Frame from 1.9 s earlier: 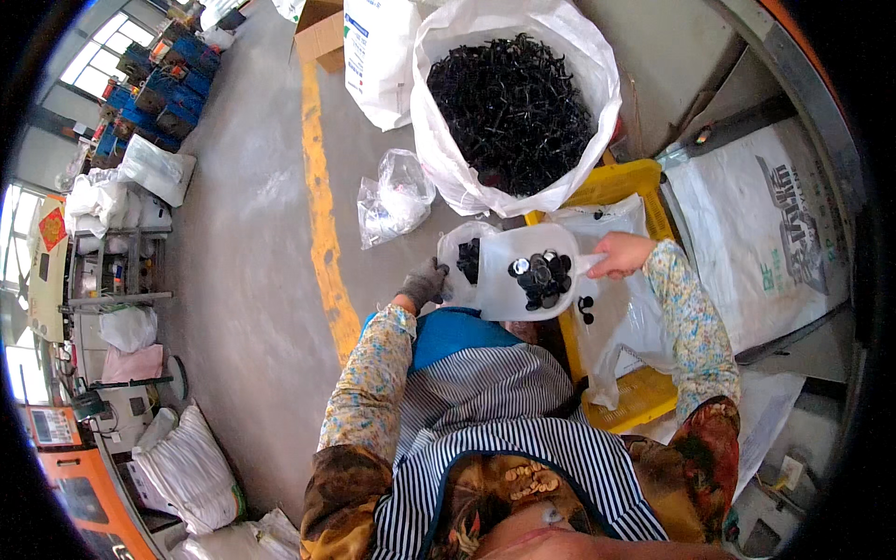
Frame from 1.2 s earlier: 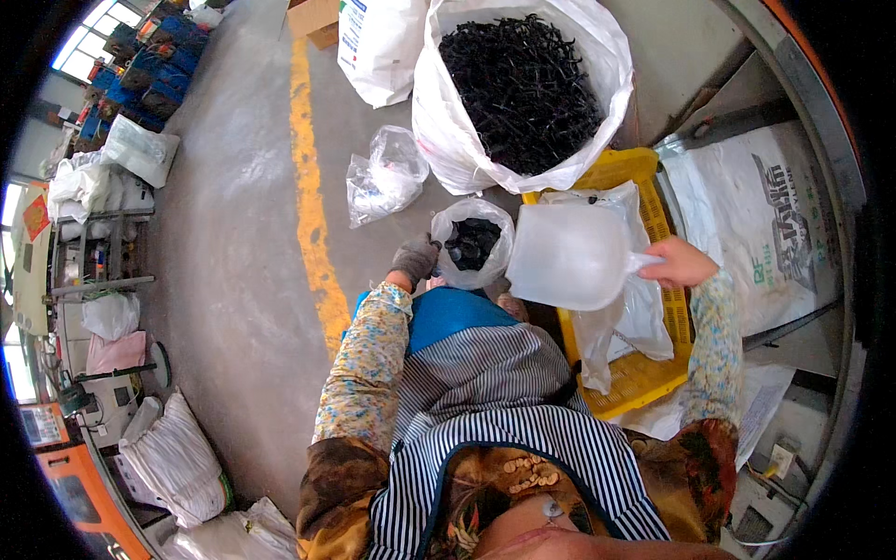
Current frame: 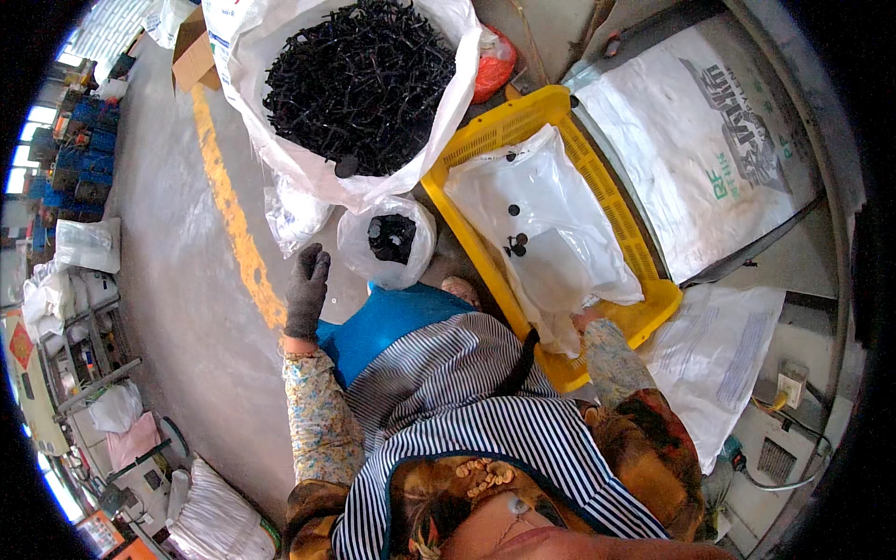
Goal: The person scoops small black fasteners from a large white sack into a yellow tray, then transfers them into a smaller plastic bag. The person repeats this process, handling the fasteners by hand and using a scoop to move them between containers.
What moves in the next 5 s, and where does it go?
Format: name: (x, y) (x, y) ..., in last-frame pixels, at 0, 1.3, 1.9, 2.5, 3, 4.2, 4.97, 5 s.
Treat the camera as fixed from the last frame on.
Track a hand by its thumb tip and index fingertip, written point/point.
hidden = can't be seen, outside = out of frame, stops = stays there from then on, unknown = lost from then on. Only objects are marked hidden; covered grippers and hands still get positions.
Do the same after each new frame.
translucent white plastic scoop: (554, 273) (528, 234) (541, 246) (525, 255) (504, 249) (596, 219) (579, 273) (579, 277)
black plastic sprue with disc: (517, 245) (513, 211) (531, 215) (510, 254) (466, 272) (382, 279) (413, 262) (415, 261)
left hand: (327, 256)/(319, 245) (357, 253)/(348, 241) (350, 241)/(339, 224) (494, 232)/(485, 213) (447, 237)/(448, 225) (373, 249)/(384, 241) (393, 258)/(403, 249) (394, 258)/(405, 249)
right hand: (567, 314)/(572, 308) (531, 265)/(540, 253) (546, 288)/(555, 276) (551, 312)/(563, 288) (551, 317)/(561, 292) (612, 280)/(626, 267) (590, 305)/(598, 299) (597, 306)/(605, 301)

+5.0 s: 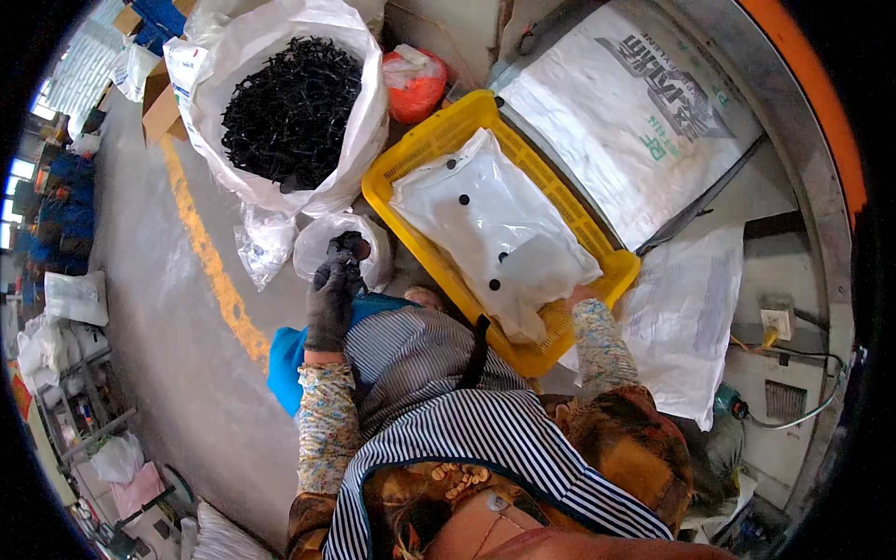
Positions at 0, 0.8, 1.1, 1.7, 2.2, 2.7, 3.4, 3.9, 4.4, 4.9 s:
translucent white plastic scoop: (538, 267) (511, 263) (497, 240) (483, 219) (487, 213) (502, 241) (417, 233) (404, 220) (504, 234) (499, 238)
black plastic sprue with disc: (349, 256) (349, 258) (326, 260) (333, 270) (341, 266) (335, 267) (304, 277) (308, 275) (309, 272) (472, 294)
few black plastic discs: (493, 252) (493, 252) (465, 197) (449, 168) (455, 178) (481, 218) (385, 242) (340, 261) hidden hidden
left hand: (341, 266)/(351, 257) (337, 265)/(348, 257) (314, 270)/(321, 258) (314, 268)/(326, 258) (319, 258)/(335, 254) (315, 266)/(328, 254) (297, 282)/(296, 269) (303, 283)/(303, 274) (307, 278)/(306, 265) (448, 312)/(461, 280)
right hand: (560, 291)/(569, 285) (536, 289)/(546, 282) (499, 258)/(510, 250) (499, 273)/(510, 265) (483, 240)/(494, 234) (519, 276)/(528, 269) (487, 223)/(481, 203) (479, 192)/(473, 182) (526, 277)/(542, 266) (487, 298)/(464, 276)

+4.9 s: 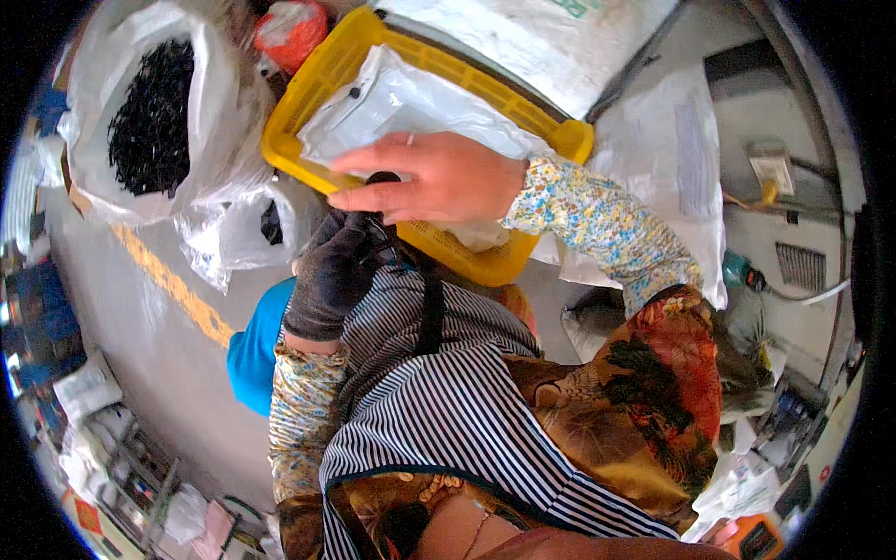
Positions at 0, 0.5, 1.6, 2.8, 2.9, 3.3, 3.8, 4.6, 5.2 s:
translucent white plastic scoop: (434, 149) (416, 155) stops
black plastic sprue with disc: (382, 217) hidden (319, 246) hidden hidden hidden hidden hidden hidden
black plastic disc: (176, 185) (176, 185) (176, 185) (176, 185) (179, 184) (167, 213) (151, 263) (174, 306) (291, 204)
left hand: (372, 245)/(371, 205) (407, 273)/(409, 248) (308, 243)/(319, 228) (108, 163)/(87, 148) (116, 182)/(96, 167) (166, 253)/(152, 241) (153, 286)/(156, 254) (181, 323)/(180, 309) (273, 263)/(263, 255)
right hand: (396, 217)/(350, 200) (436, 269)/(426, 250) (450, 182)/(413, 192) (179, 168)/(168, 167) (187, 169)/(183, 167) (181, 168)/(181, 166) (164, 250)/(139, 259) (177, 295)/(161, 284) (297, 199)/(287, 190)

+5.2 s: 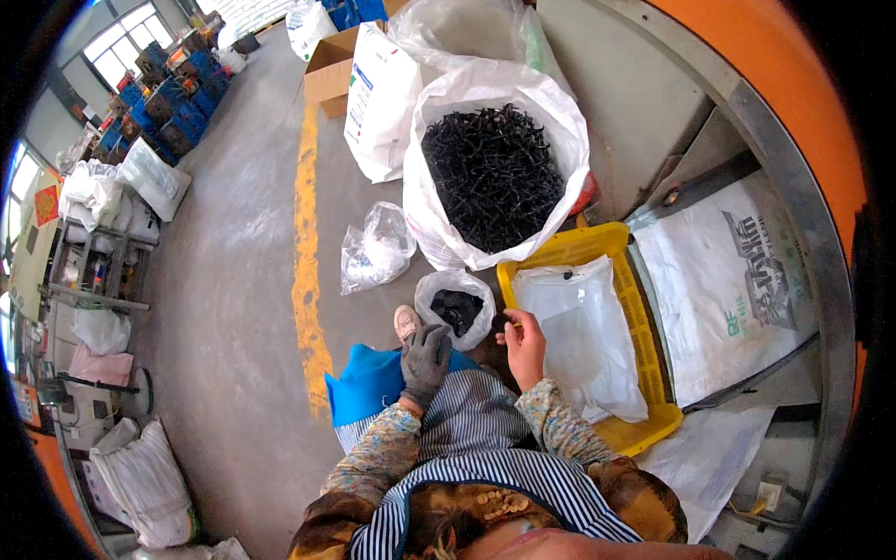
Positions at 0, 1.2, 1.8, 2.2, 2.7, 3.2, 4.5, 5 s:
black plastic disc: hidden hidden hidden (517, 218) (528, 246) (528, 256) hidden hidden
left hand: (447, 342)/(445, 329) (441, 342)/(437, 332) (438, 341)/(434, 333) (435, 340)/(432, 334) (435, 337)/(432, 332) (437, 339)/(434, 334) (447, 342)/(446, 334) (467, 352)/(466, 338)
right hand: (507, 324)/(506, 312) (531, 218)/(527, 213) (535, 228)/(535, 224) (531, 239)/(525, 228) (549, 268)/(536, 258) (552, 271)/(540, 255) (626, 444)/(642, 446) (590, 440)/(597, 446)

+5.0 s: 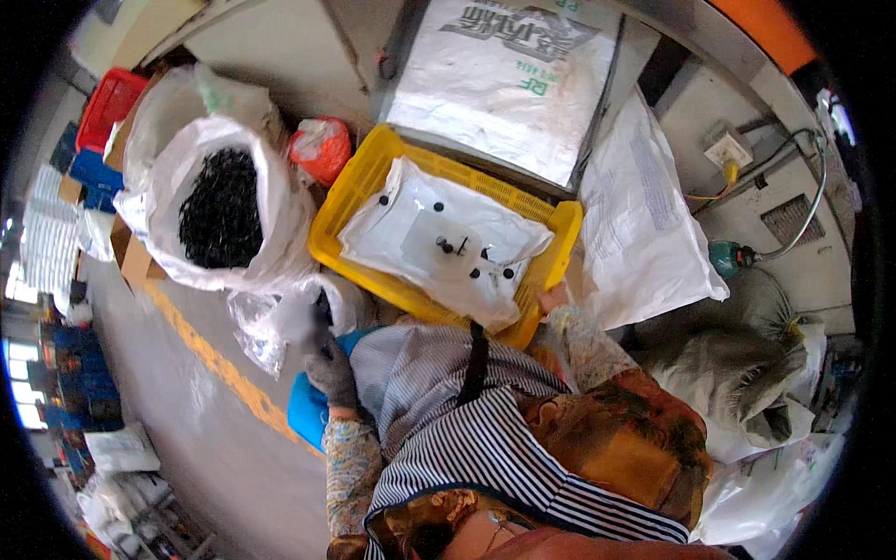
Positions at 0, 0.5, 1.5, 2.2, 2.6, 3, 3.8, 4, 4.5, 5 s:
yellow plastic tray with white liner: (444, 235) (445, 249) (441, 241) (440, 235) (439, 236) (438, 238) (441, 237) (437, 238) (433, 239) (433, 253)
left hand: (328, 335)/(320, 327) (344, 317)/(338, 314) (398, 303)/(395, 302) (404, 294)/(407, 289) (405, 295)/(410, 293) (412, 298)/(416, 299) (395, 293)/(397, 291) (382, 300)/(383, 294) (376, 293)/(383, 293) (391, 310)/(390, 307)
right hand: (536, 283)/(550, 280) (519, 311)/(538, 307) (529, 294)/(543, 289) (532, 283)/(549, 283) (536, 277)/(551, 280) (538, 275)/(553, 278) (528, 279)/(543, 281) (512, 290)/(528, 293) (534, 280)/(535, 285) (540, 286)/(539, 292)

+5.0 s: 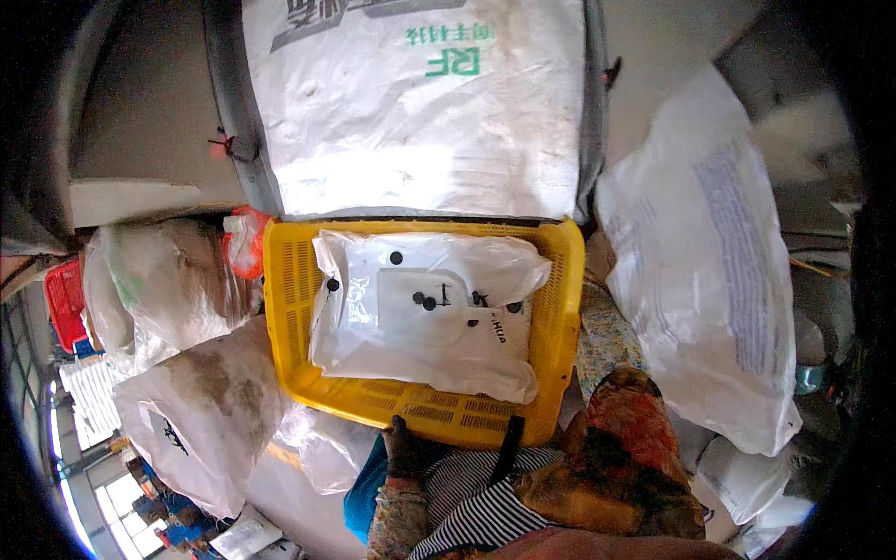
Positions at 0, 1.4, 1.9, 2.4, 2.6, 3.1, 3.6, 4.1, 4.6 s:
yellow plastic tray with white liner: (423, 322) (424, 309) (419, 316) (425, 312) (421, 312) (412, 321) (389, 373) stops
bunch of black plastic sprues: (455, 297) (455, 297) (455, 297) (455, 297) (453, 298) (418, 349) (300, 536) outside outside
left hand: (400, 415)/(400, 403) (419, 385)/(416, 372) (432, 382)/(431, 375) (439, 384)/(439, 383) (438, 389)/(440, 385) (430, 393)/(433, 391) (340, 407)/(351, 375) (318, 470)/(346, 444) (342, 519)/(346, 494)
right hand: (565, 309)/(567, 310) (572, 277)/(589, 268) (568, 298)/(572, 286) (521, 261)/(526, 252) (515, 261)/(522, 251) (486, 273)/(488, 265) (383, 391)/(379, 377) (330, 497)/(320, 490) (298, 544)/(289, 534)

